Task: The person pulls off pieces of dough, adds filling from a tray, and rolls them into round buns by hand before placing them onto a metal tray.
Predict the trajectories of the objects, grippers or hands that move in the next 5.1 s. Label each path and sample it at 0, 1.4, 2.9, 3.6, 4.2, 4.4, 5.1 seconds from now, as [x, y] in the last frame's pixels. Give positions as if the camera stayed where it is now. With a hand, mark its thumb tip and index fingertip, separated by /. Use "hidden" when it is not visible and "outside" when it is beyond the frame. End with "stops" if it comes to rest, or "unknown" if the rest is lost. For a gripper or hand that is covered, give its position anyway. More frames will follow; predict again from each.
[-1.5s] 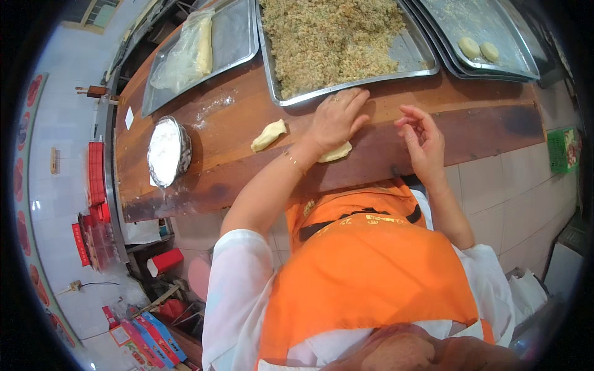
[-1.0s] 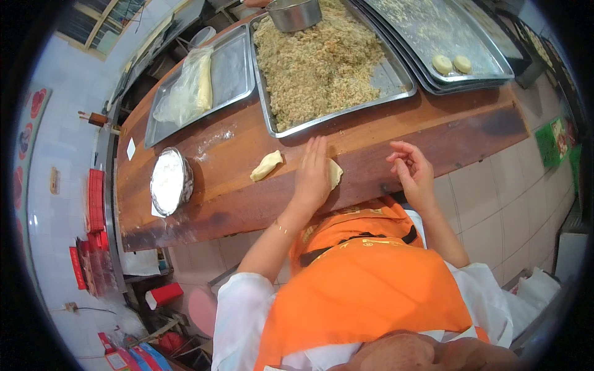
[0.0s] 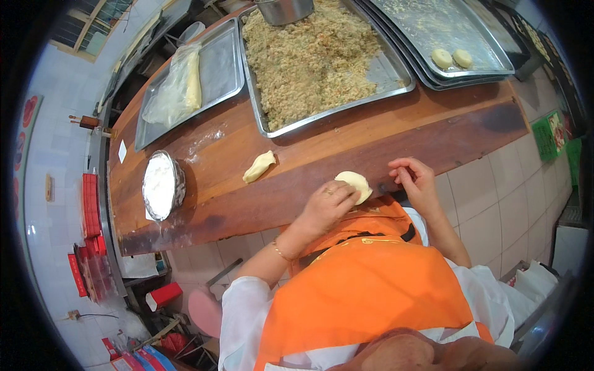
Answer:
round dough wrapper / bun: [354, 186] [312, 185] [307, 179] [309, 172] [307, 179] [310, 176] [311, 174]
clump of filling: hidden hidden hidden [339, 51] [346, 56] [357, 56] [359, 53]
left hand: [349, 197]/[356, 191] [304, 180]/[310, 171] [296, 174]/[302, 164] [296, 171]/[306, 156] [294, 174]/[305, 160] [297, 171]/[308, 158] [303, 165]/[310, 157]
right hand: [399, 169]/[392, 166] [351, 49]/[351, 43] [332, 53]/[332, 61] [336, 47]/[341, 61] [348, 38]/[338, 49] [359, 35]/[350, 49] [361, 32]/[353, 47]

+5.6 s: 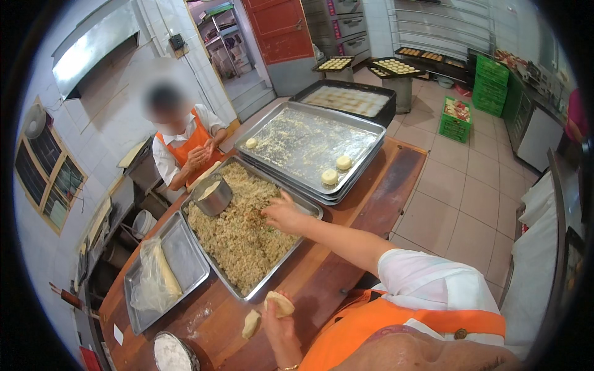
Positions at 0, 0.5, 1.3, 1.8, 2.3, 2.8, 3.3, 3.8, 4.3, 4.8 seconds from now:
round dough wrapper / bun: [279, 303] [267, 286] [266, 280] [270, 293] [274, 297] [252, 297] [264, 300] [273, 312] [276, 307] [280, 301]
clump of filling: hidden hidden [270, 276] [271, 291] [276, 298] [252, 297] hidden hidden hidden hidden
left hand: [268, 298]/[271, 293] [250, 277]/[256, 266] [246, 289]/[253, 272] [247, 287]/[257, 285] [253, 293]/[264, 279] [240, 297]/[247, 284] [251, 297]/[259, 287] [255, 306]/[260, 293] [276, 299]/[287, 278] [263, 315]/[270, 291]
right hand: [265, 219]/[265, 215] [266, 289]/[253, 277] [273, 284]/[263, 271] [269, 293]/[255, 279] [270, 295]/[252, 283] [254, 240]/[245, 222] [266, 303]/[249, 291] [275, 319]/[254, 305] [278, 302]/[275, 290] [268, 316]/[257, 305]

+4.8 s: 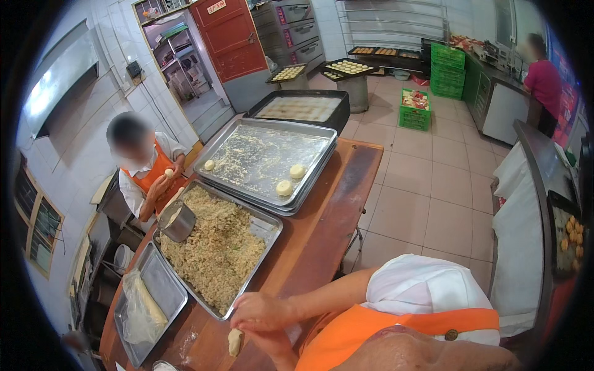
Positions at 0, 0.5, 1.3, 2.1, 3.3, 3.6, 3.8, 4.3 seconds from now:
left hand: [240, 330]/[243, 307] [244, 322]/[253, 302] [242, 322]/[246, 304] [250, 319]/[268, 300] [254, 320]/[255, 300] [268, 315]/[257, 300] [263, 316]/[265, 300] [268, 314]/[262, 300]
right hand: [244, 331]/[232, 321] [243, 316]/[234, 314] [249, 320]/[241, 321] [248, 303]/[249, 316] [247, 299]/[253, 321] [251, 300]/[256, 322] [251, 294]/[248, 320] [250, 300]/[250, 323]

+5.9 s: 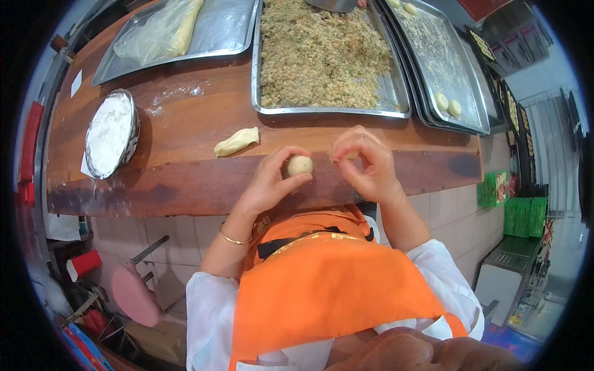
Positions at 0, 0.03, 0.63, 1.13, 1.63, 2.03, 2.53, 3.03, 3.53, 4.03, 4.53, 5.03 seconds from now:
round dough wrapper / bun: [299, 166] [297, 166] [283, 164] [285, 164] [271, 171] [275, 166] [278, 165] [287, 166] [281, 163] [271, 150] [326, 159] [444, 107]
small dough scrap: [352, 155] [350, 154] [327, 154] stops
left hand: [311, 177]/[309, 157] [308, 175]/[304, 154] [299, 158]/[299, 157] [291, 119]/[285, 90] [278, 135]/[278, 101] [282, 130]/[291, 97] [283, 129]/[282, 95] [289, 144]/[286, 110] [293, 174]/[289, 139] [265, 141]/[276, 133] [298, 134]/[332, 139] [280, 160]/[281, 145]
right hand: [339, 163]/[333, 158] [337, 163]/[331, 155] [344, 169]/[341, 160] [360, 169]/[357, 162] [360, 168]/[359, 161] [366, 165]/[367, 157] [359, 164]/[359, 157] [358, 164]/[359, 157] [359, 163]/[360, 156] [358, 163]/[358, 151] [329, 178]/[329, 140] [436, 118]/[449, 102]

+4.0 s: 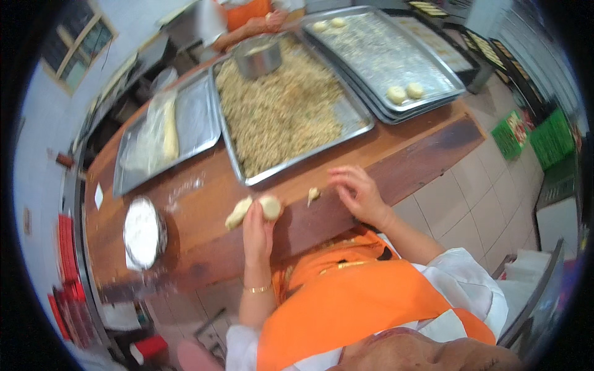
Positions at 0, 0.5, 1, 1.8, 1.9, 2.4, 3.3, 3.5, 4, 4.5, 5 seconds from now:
round dough wrapper / bun: [269, 208] [309, 200] [398, 98] [431, 88] stops
elongated dough piece: [239, 212] [239, 212] [239, 212] [239, 212] [239, 212] [245, 211] [267, 213] [270, 215] [279, 215] stops
triangular dough lump: hidden hidden hidden hidden hidden hidden hidden hidden [270, 215] [236, 214] [225, 217]
left hand: [260, 203]/[268, 193] [279, 189]/[309, 181] [275, 214]/[274, 201] [277, 220]/[276, 211] [268, 222]/[265, 211] [254, 221]/[242, 207] [277, 205]/[271, 205] [281, 208]/[275, 207] [281, 203]/[271, 206] [249, 205]/[241, 209] [289, 216]/[279, 207]
right hand: [341, 191]/[334, 181] [317, 214]/[299, 185] [396, 113]/[401, 90] [443, 67]/[445, 68] [436, 67]/[437, 68] [310, 195]/[305, 189] [279, 225]/[272, 203] [284, 225]/[267, 203] [289, 225]/[285, 217] [289, 226]/[285, 223] [290, 223]/[282, 209]

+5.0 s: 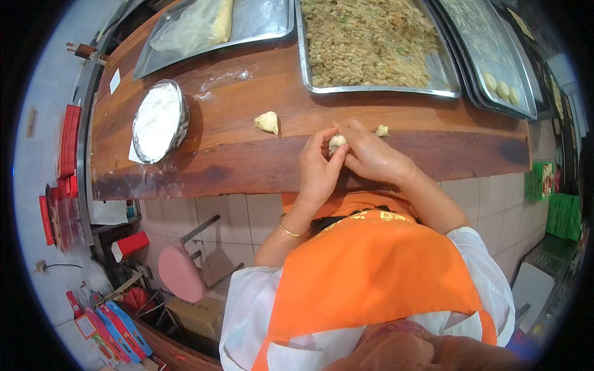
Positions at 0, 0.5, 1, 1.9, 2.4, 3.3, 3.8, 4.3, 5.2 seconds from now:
elongated dough piece: [338, 144] [331, 151] [339, 155] [334, 154] [339, 167] [339, 168] [337, 169] [339, 167] [335, 144]
small dough scrap: [381, 131] [358, 138] hidden hidden hidden hidden hidden hidden hidden
left hand: [345, 146]/[336, 132] [320, 145]/[315, 142] [341, 112]/[330, 79] [351, 113]/[352, 82] [350, 130]/[349, 106] [357, 129]/[352, 117] [356, 128]/[351, 119] [348, 129]/[344, 119] [327, 135]/[326, 136]
right hand: [343, 154]/[339, 135] [366, 138]/[363, 129] [373, 113]/[367, 95] [439, 133]/[439, 117] [435, 84]/[436, 73] [388, 64]/[396, 58] [405, 32]/[400, 39] [416, 31]/[404, 41] [423, 27]/[408, 29]

